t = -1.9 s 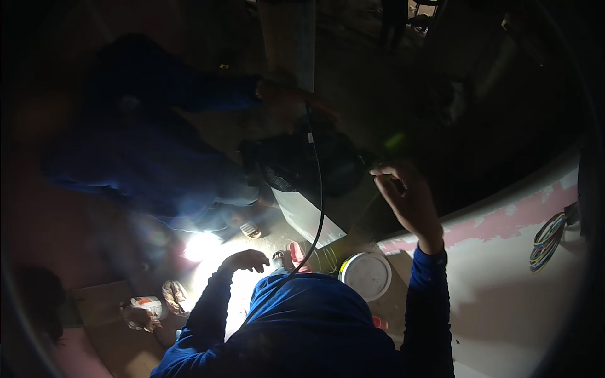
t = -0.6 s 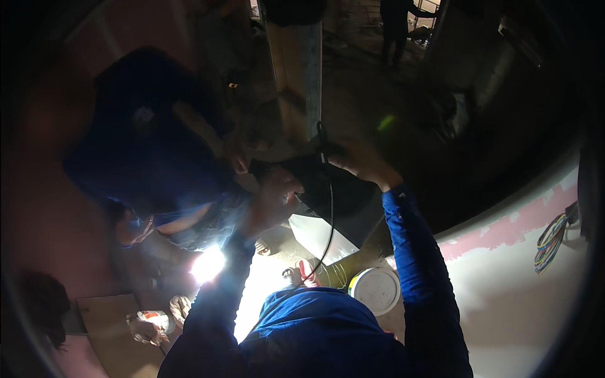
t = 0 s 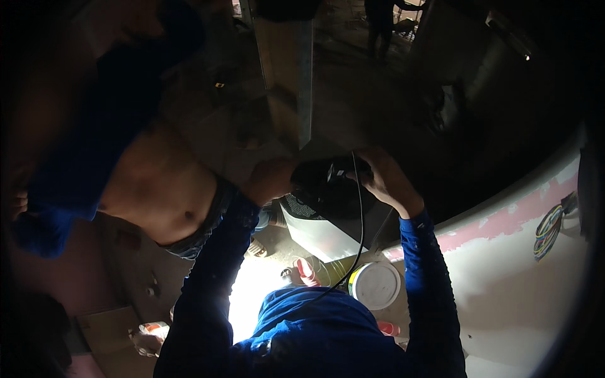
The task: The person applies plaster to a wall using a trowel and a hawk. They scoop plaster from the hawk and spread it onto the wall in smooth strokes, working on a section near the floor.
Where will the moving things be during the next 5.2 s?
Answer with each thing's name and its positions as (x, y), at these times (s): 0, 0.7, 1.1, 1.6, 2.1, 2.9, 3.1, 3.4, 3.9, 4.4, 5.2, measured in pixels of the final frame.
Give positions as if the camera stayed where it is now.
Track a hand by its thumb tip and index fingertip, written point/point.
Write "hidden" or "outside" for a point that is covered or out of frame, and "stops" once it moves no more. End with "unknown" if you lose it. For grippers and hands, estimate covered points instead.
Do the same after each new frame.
black waist bag: (323, 189) (307, 185) (304, 186) (306, 190) (321, 196) (369, 204) (386, 195) (373, 188) (351, 190) (336, 187) (317, 200)
left hand: (296, 182)/(298, 163) (309, 147)/(308, 145) (308, 155)/(309, 146) (272, 126)/(281, 129) (273, 127)/(280, 127) (374, 188)/(381, 186) (356, 194)/(367, 195) (316, 184)/(332, 194) (292, 173)/(308, 166) (266, 137)/(271, 132) (257, 119)/(258, 90)
right hand: (355, 174)/(355, 151) (336, 182)/(333, 158) (329, 180)/(328, 159) (314, 170)/(314, 147) (361, 210)/(361, 198) (380, 242)/(379, 232) (379, 246)/(378, 239) (381, 250)/(380, 243) (388, 236)/(385, 230) (384, 171)/(382, 166) (373, 176)/(370, 182)

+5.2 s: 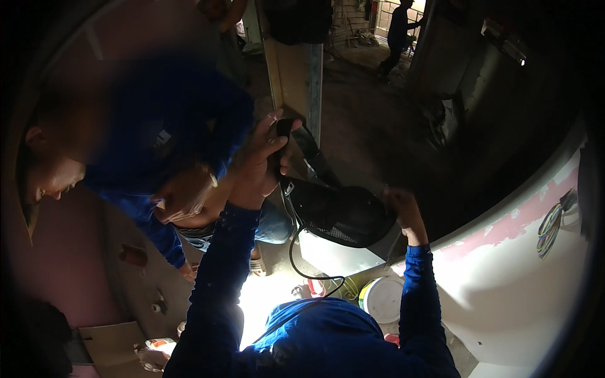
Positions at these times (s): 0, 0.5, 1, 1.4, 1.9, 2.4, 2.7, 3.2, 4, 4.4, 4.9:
black waist bag: (338, 215) (301, 268) (278, 324) (276, 318) (266, 303) (246, 295) (235, 302) (240, 316) (271, 362) (284, 377) (247, 361)
left hand: (283, 138)/(281, 111) (268, 186)/(261, 115) (219, 293)/(203, 258) (252, 336)/(253, 315) (258, 288)/(252, 281) (238, 288)/(232, 274) (217, 285)/(221, 277) (226, 332)/(231, 332) outside outside (238, 343)/(244, 341)
right hand: (385, 191)/(382, 197) (331, 232)/(321, 231) (296, 247)/(285, 250) (284, 268)/(261, 266) (272, 275)/(253, 265) (261, 268)/(245, 257) (242, 272)/(225, 261) (337, 287)/(335, 284) (396, 306)/(396, 308) (408, 312)/(408, 313) (422, 293)/(412, 293)

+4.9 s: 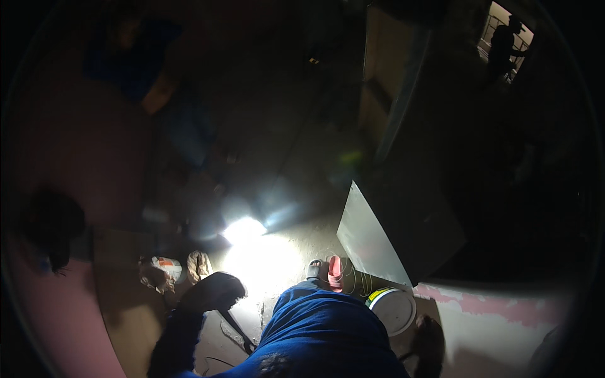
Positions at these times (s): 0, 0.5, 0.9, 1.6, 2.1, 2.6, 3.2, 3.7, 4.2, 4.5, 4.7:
left hand: (234, 296)/(241, 296) (331, 273)/(330, 271) (323, 285)/(321, 282) (363, 336)/(361, 328) outside outside outside unknown
right hand: (423, 328)/(415, 323) (372, 283)/(369, 278) (325, 292)/(324, 287) (355, 342)/(362, 331) outside outside outside outside outside outside outside

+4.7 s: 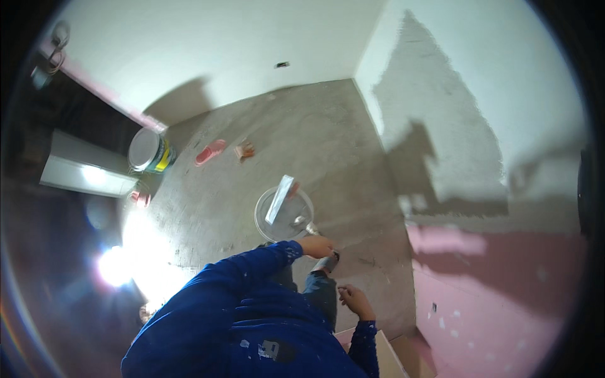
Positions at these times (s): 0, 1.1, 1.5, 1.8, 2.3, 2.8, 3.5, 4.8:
rectangular plastering trowel: (279, 199) (282, 198) (287, 189) (349, 178) hidden hidden hidden (403, 174)
wide putty knife: (303, 223) (310, 224) (309, 222) (319, 205) (352, 127) (328, 91) (267, 17) (357, 149)
left hand: (331, 254)/(330, 250) (326, 234)/(326, 239) (324, 238)/(322, 237) (331, 227)/(325, 222) (364, 153)/(354, 141) (343, 77)/(349, 75) (303, 63)/(286, 57) (361, 163)/(360, 161)
right hand: (341, 291)/(339, 290) (296, 200)/(292, 195) (300, 197)/(298, 193) (355, 200)/(355, 198) (430, 170)/(432, 147) (481, 101)/(481, 75) (408, 88)/(400, 72) (389, 189)/(391, 192)

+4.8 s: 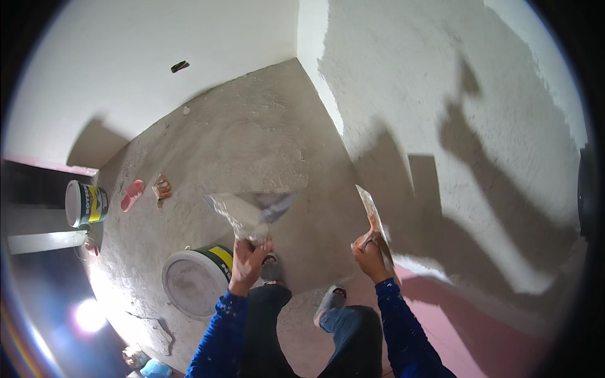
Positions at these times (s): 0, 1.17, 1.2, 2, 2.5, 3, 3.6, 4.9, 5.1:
rectangular plastering trowel: (374, 225) (351, 158) (351, 157) (353, 156) (350, 153) (342, 140) (317, 146) (344, 162) (346, 160)
wide putty knife: (251, 214) (239, 117) (239, 117) (251, 130) (264, 134) (276, 142) (295, 146) (254, 133) (245, 133)
left hand: (266, 242)/(265, 236) (245, 142)/(243, 129) (245, 141)/(244, 129) (253, 153)/(252, 143) (261, 156)/(261, 144) (274, 161)/(271, 152) (283, 164)/(282, 155) (252, 153)/(250, 143) (246, 152)/(243, 143)
right hand: (352, 248)/(356, 250) (337, 168)/(342, 173) (338, 167)/(343, 172) (338, 167)/(343, 169) (336, 162)/(342, 164) (326, 159)/(329, 165) (308, 168)/(311, 179) (332, 173)/(337, 174) (334, 169)/(340, 170)

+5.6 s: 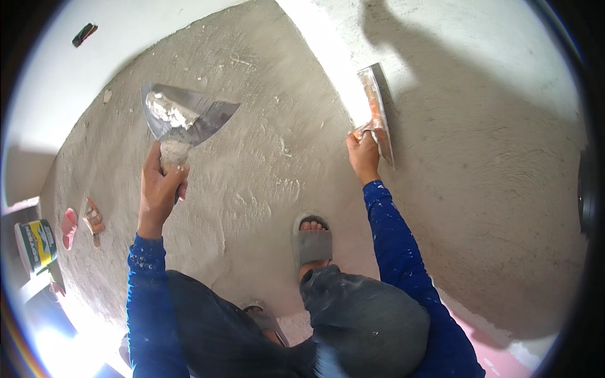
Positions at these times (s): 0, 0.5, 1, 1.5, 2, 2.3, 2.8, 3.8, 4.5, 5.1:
rectangular plastering trowel: (376, 117) (365, 139) (382, 167) (388, 173) (377, 163) (388, 156) (376, 167) (359, 136) (365, 152) (369, 133)
wide putty knife: (184, 119) (178, 118) (169, 130) (174, 124) (175, 125) (176, 125) (175, 132) (163, 138) (215, 151) (203, 156)
left hand: (184, 165)/(180, 143) (180, 164)/(176, 142) (171, 178)/(166, 151) (174, 177)/(169, 149) (174, 177)/(170, 149) (174, 179)/(170, 148) (172, 181)/(168, 155) (166, 182)/(162, 156) (200, 200)/(200, 172) (199, 201)/(194, 181)
right hand: (349, 136)/(358, 138) (345, 157)/(351, 154) (354, 181)/(362, 183) (365, 187)/(373, 191) (353, 179)/(357, 183) (361, 169)/(364, 174) (352, 179)/(357, 185) (335, 149)/(342, 156) (341, 171)/(348, 177) (340, 151)/(348, 158)

